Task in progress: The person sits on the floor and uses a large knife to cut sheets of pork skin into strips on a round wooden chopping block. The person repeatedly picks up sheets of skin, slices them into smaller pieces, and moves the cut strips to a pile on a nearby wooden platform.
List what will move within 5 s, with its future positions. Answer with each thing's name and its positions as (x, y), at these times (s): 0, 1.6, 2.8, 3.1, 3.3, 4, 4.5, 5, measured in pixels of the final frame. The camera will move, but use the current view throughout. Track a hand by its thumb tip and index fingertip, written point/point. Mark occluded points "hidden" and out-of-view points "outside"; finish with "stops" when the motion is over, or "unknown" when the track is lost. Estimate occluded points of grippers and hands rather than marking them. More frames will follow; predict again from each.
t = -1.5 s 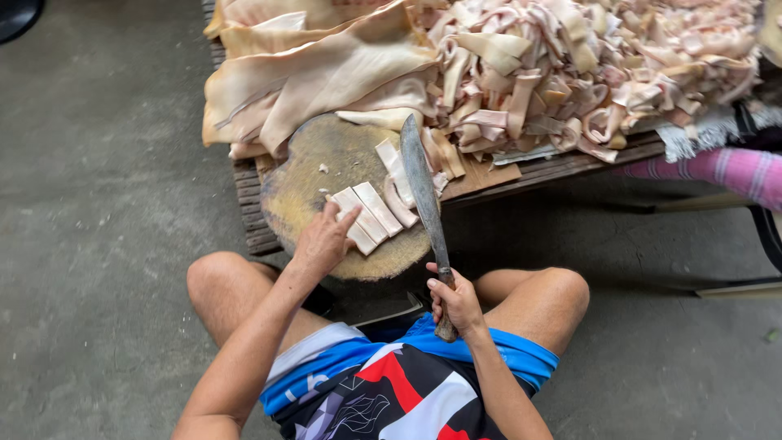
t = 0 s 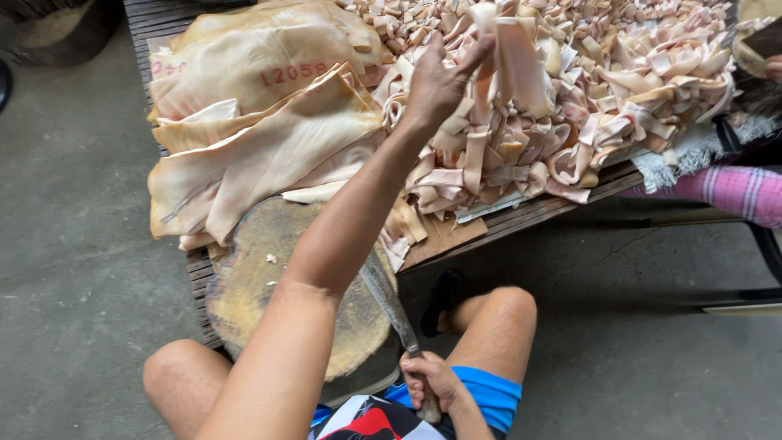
large knife: (389, 306) (504, 285) (331, 277) (349, 286) (356, 279) (358, 253) (346, 284) (309, 296)
long pork skin sheet: (263, 156) hidden (303, 276) (305, 276) (282, 293) (283, 293) (272, 297) (287, 290)
right hand: (405, 362)/(407, 368) (481, 362)/(467, 332) (368, 351)/(363, 320) (392, 363)/(388, 328) (391, 371)/(389, 336) (373, 394)/(375, 370) (382, 358)/(380, 321) (358, 369)/(349, 340)

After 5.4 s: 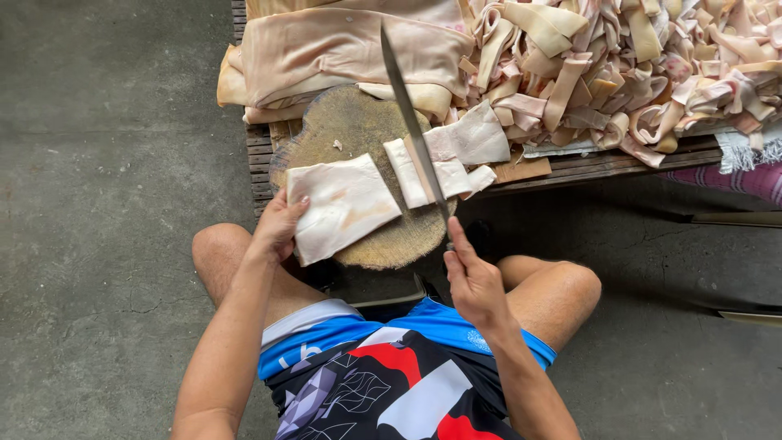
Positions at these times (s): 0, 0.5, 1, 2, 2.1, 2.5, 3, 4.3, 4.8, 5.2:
large knife: (423, 153) (391, 195) (387, 177) (375, 180) (380, 179) (401, 234) (404, 195) (379, 178) (357, 206) (455, 166)
long pork skin sheet: (342, 207) (343, 203) (351, 202) (340, 205) (344, 196) (345, 200) (364, 203) (349, 202) (354, 208) hidden
left hand: (308, 195)/(309, 181) (313, 198)/(314, 185) (312, 194)/(314, 186) (319, 208)/(309, 207) (321, 201)/(311, 200) (324, 195)/(320, 192) (337, 191)/(339, 193) (327, 195)/(331, 197) (307, 205)/(309, 203) (381, 164)/(376, 142)
right hand: (447, 258)/(454, 220) (414, 267)/(418, 234) (414, 283)/(424, 254) (401, 261)/(424, 225) (400, 254)/(423, 218) (433, 314)/(445, 273) (434, 262)/(442, 226) (416, 273)/(417, 235) (391, 275)/(388, 242) (463, 263)/(474, 229)

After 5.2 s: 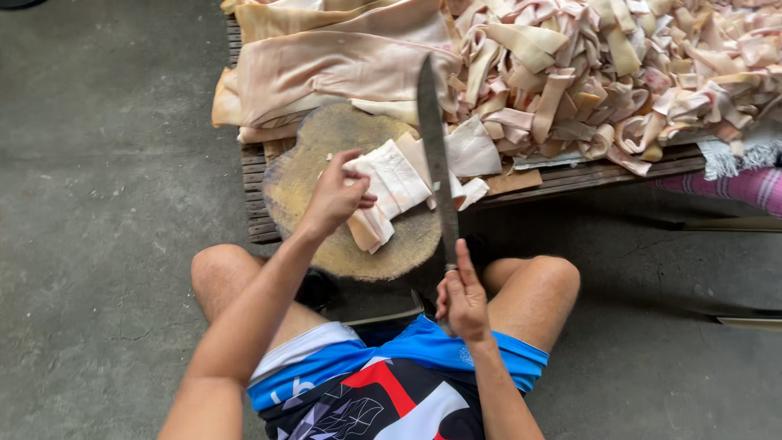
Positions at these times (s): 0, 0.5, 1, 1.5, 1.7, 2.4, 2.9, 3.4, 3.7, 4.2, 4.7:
large knife: (440, 183) (497, 188) (469, 184) (477, 183) (484, 182) (517, 184) (539, 184) (544, 190) (525, 185) (442, 206) (446, 211)
notched pork skin piece: (466, 156) (466, 156) (466, 156) (466, 156) (466, 156) (466, 156) (466, 156) (465, 176) (439, 156) (332, 215) (374, 190)
second bunch of pork skin strips: (386, 189) (360, 209) (370, 212) (399, 203) (406, 141) hidden hidden hidden hidden hidden hidden
small folded pork skin strip: hidden hidden hidden hidden hidden (388, 184) (465, 93) hidden hidden hidden hidden
left hand: (368, 183)/(364, 161) (337, 244)/(391, 200) (302, 235)/(394, 236) (360, 222)/(403, 191) (385, 183)/(378, 138) (379, 204)/(372, 164) (472, 94)/(467, 84) (453, 178)/(435, 157) (415, 129)/(414, 142) (358, 215)/(360, 213) (390, 209)/(384, 201)
right hand: (450, 278)/(460, 244) (488, 273)/(504, 245) (472, 264)/(484, 235) (476, 263)/(489, 235) (480, 261)/(494, 235) (497, 256)/(519, 233) (510, 255)/(534, 234) (517, 255)/(540, 233) (503, 264)/(527, 236) (457, 279)/(467, 243) (459, 280)/(467, 246)

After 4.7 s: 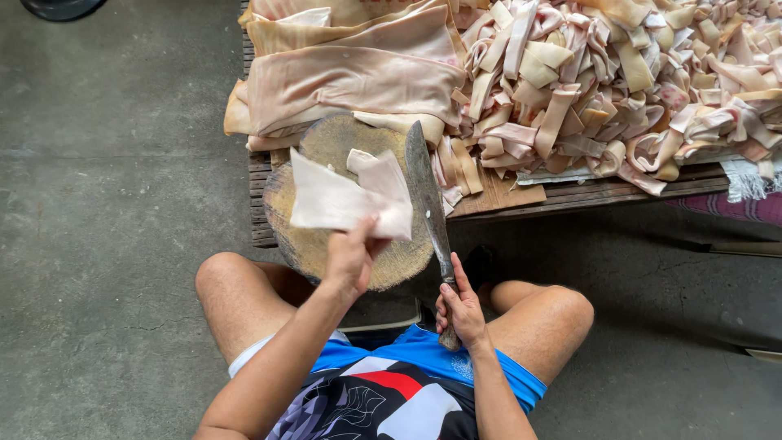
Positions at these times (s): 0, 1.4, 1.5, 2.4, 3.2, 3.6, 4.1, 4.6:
large knife: (434, 220) (397, 203) (397, 198) (395, 211) (397, 149) (411, 152) (386, 194) (382, 154)
notched pork skin piece: (352, 196) (346, 211) (346, 213) (346, 222) (345, 219) (331, 214) (322, 224) (326, 230)
left hand: (369, 215)/(368, 207) (308, 182)/(303, 181) (310, 185)/(306, 187) (304, 186)/(303, 183) (291, 193)/(285, 198) (291, 190)/(285, 193) (288, 192)/(285, 192) (278, 171)/(281, 177)
right hand: (442, 288)/(453, 255) (405, 280)/(413, 248) (408, 282)/(414, 249) (408, 278)/(413, 246) (412, 284)/(422, 254) (426, 271)/(438, 231) (407, 274)/(412, 243) (403, 282)/(415, 238)

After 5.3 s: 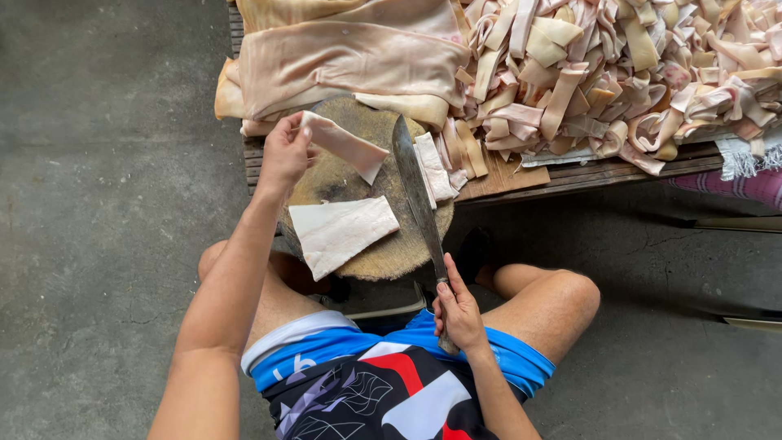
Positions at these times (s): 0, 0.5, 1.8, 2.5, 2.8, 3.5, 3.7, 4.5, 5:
large knife: (425, 220) (410, 202) (400, 206) (375, 213) (478, 150) (358, 184) (368, 212) (364, 175) (372, 203)
notched pork skin piece: (341, 231) (342, 231) (343, 212) (356, 219) (344, 210) (338, 216) (336, 214) (320, 213) (340, 214)
narrow pork skin piece: (346, 145) (325, 136) stops
left hand: (305, 129)/(302, 118) (319, 222)/(302, 213) (322, 189)/(297, 161) (330, 232)/(309, 222) (308, 223)/(299, 216) (309, 223)/(307, 216) (309, 224)/(309, 215) (298, 224)/(293, 198) (332, 210)/(327, 187)
right hand: (440, 288)/(446, 256) (429, 288)/(438, 251) (425, 285)/(428, 250) (406, 289)/(407, 252) (446, 310)/(463, 281) (408, 300)/(412, 272) (405, 284)/(403, 248) (417, 297)/(421, 259) (414, 296)/(417, 259)

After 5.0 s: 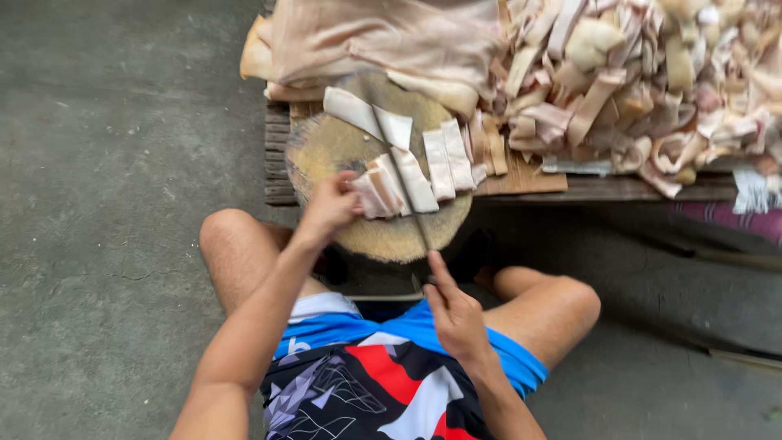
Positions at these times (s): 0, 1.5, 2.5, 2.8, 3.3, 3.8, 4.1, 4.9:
large knife: (403, 189) (378, 194) (383, 205) (510, 187) (559, 199) (563, 198) (571, 198) (595, 216)
narrow pork skin piece: (368, 117) (368, 117) (391, 206) hidden hidden hidden hidden hidden
third bunch of pork skin strips: (425, 171) (425, 171) (425, 171) (418, 172) (432, 184) (447, 175) (450, 172) hidden
left hand: (357, 191)/(354, 168) (314, 198)/(313, 191) (367, 190)/(366, 181) (348, 212)/(407, 170) (383, 196)/(463, 203) (407, 192)/(463, 190) (444, 185)/(472, 165) unknown
right hand: (429, 289)/(439, 252) (399, 271)/(402, 236) (405, 280)/(409, 247) (497, 283)/(518, 252) (526, 279)/(548, 256) (532, 271)/(554, 250) (536, 272)/(559, 252) (554, 277)/(577, 261)

